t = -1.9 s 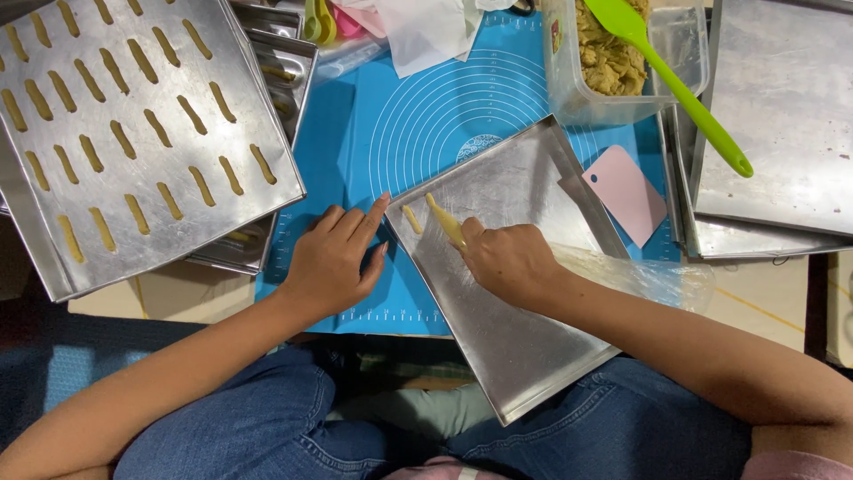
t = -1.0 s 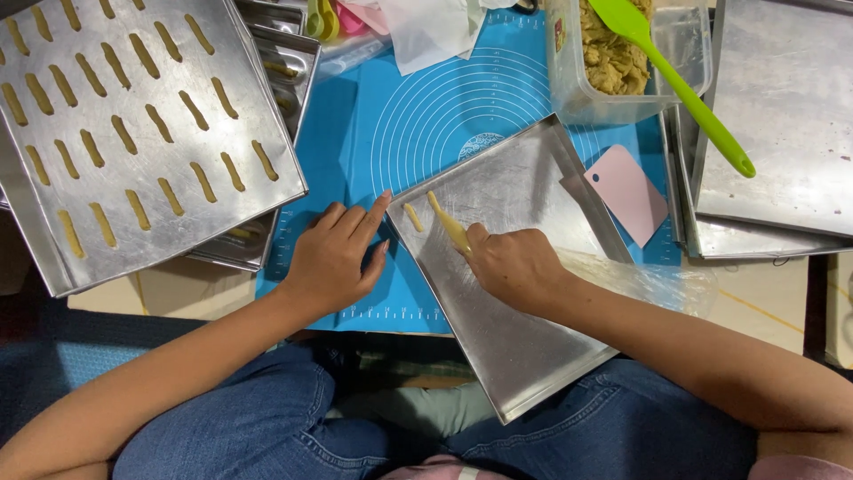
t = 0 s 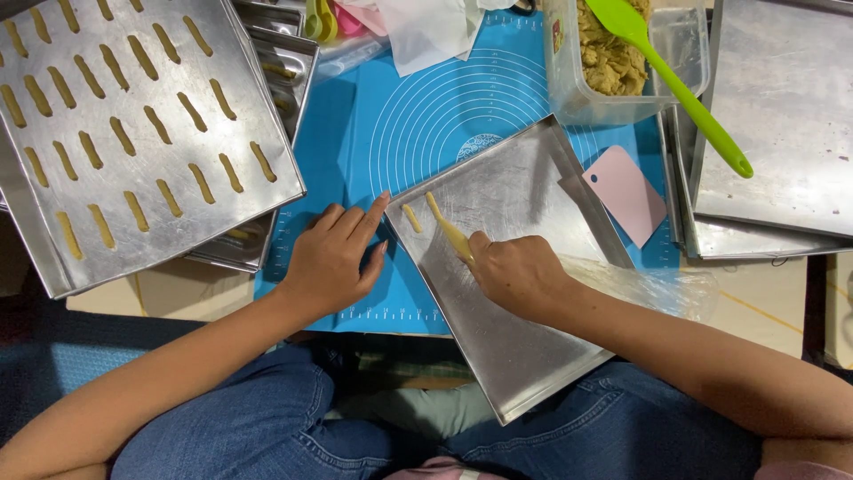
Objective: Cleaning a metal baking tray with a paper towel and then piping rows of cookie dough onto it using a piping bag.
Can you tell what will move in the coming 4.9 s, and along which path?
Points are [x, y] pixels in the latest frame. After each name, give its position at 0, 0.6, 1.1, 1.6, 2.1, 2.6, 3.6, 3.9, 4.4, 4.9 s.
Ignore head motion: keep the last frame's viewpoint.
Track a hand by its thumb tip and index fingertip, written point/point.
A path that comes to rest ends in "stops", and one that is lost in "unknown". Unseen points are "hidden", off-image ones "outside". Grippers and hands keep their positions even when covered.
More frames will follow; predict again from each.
clear piping bag of dough: [537, 265] [540, 262] [555, 239] [550, 237] [549, 236] [549, 236] [550, 240] stops
right hand: [475, 261]/[487, 263] [478, 261]/[490, 261] [481, 222]/[493, 229] [475, 220]/[486, 225] [476, 221]/[485, 223] [477, 224]/[488, 227] [484, 228]/[491, 232] [486, 232]/[493, 235] [488, 235]/[498, 239] [494, 239]/[499, 236]

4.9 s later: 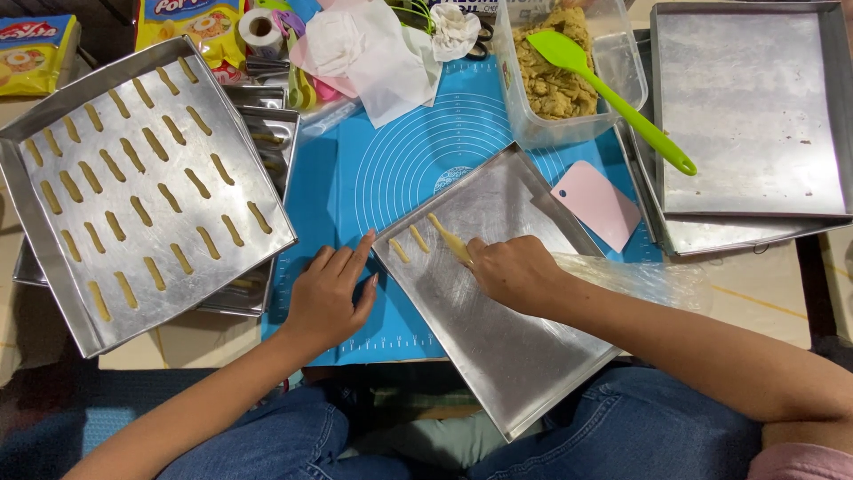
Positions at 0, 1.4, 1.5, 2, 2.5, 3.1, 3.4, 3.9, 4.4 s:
clear piping bag of dough: [534, 263] [568, 237] [573, 231] [554, 236] [567, 249] [538, 270] [531, 270] [522, 260] [518, 260]
left hand: [374, 276]/[375, 236] [372, 276]/[371, 234] [365, 266]/[364, 226] [383, 251]/[383, 220] [366, 263]/[370, 232] [371, 267]/[369, 233] stops
right hand: [478, 264]/[484, 260] [518, 228]/[519, 226] [527, 224]/[526, 219] [514, 233]/[497, 233] [526, 237]/[502, 242] [488, 258]/[488, 254] [471, 260]/[478, 254] [457, 250]/[471, 248] [454, 250]/[467, 251]

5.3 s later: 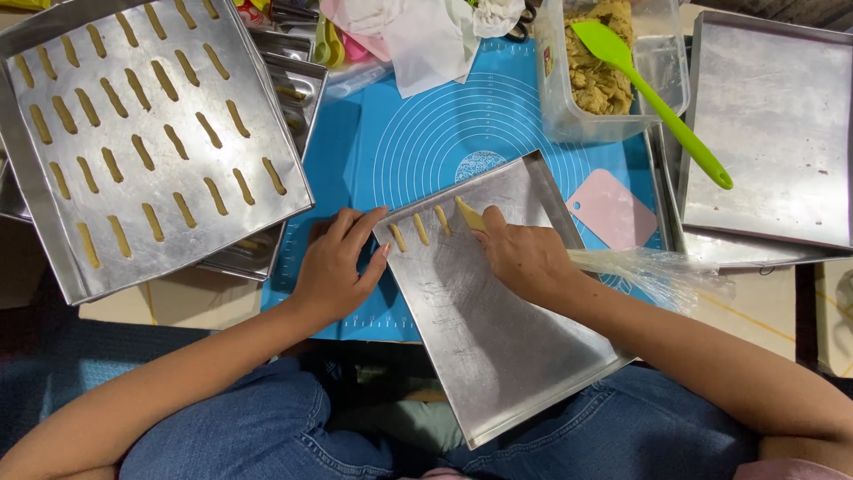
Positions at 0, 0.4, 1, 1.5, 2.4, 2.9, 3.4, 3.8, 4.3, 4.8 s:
clear piping bag of dough: [541, 252] [542, 253] [544, 254] [546, 257] [549, 260] [552, 261] [558, 258] [581, 248] [596, 235] [568, 248]
right hand: [478, 237]/[491, 240] [484, 238]/[494, 242] [489, 242]/[496, 248] [493, 244]/[495, 251] [501, 252]/[501, 256] [506, 254]/[502, 258] [515, 251]/[509, 264] [519, 235]/[527, 236] [550, 211]/[549, 209] [513, 227]/[512, 218]

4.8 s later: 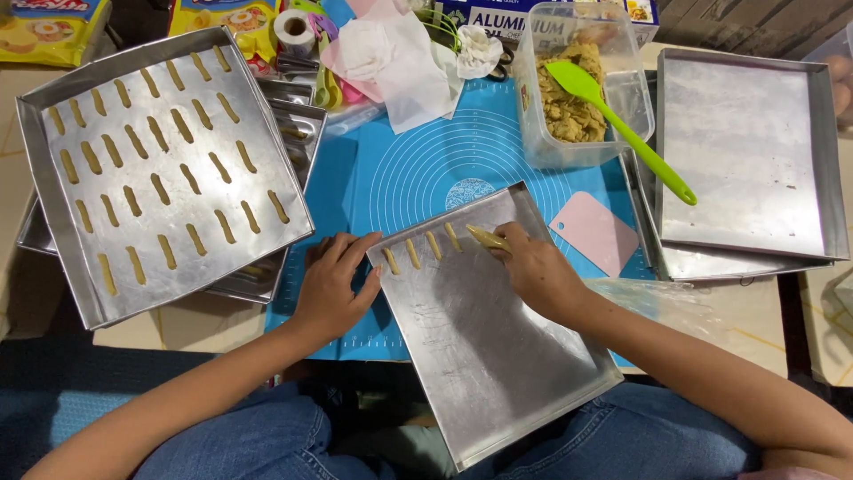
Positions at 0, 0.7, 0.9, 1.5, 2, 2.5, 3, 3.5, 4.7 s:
right hand: [499, 250]/[499, 242] [492, 248]/[500, 253] [492, 248]/[498, 253] [491, 247]/[497, 254] [494, 249]/[498, 256] [498, 252]/[501, 261] [502, 252]/[505, 262] stops

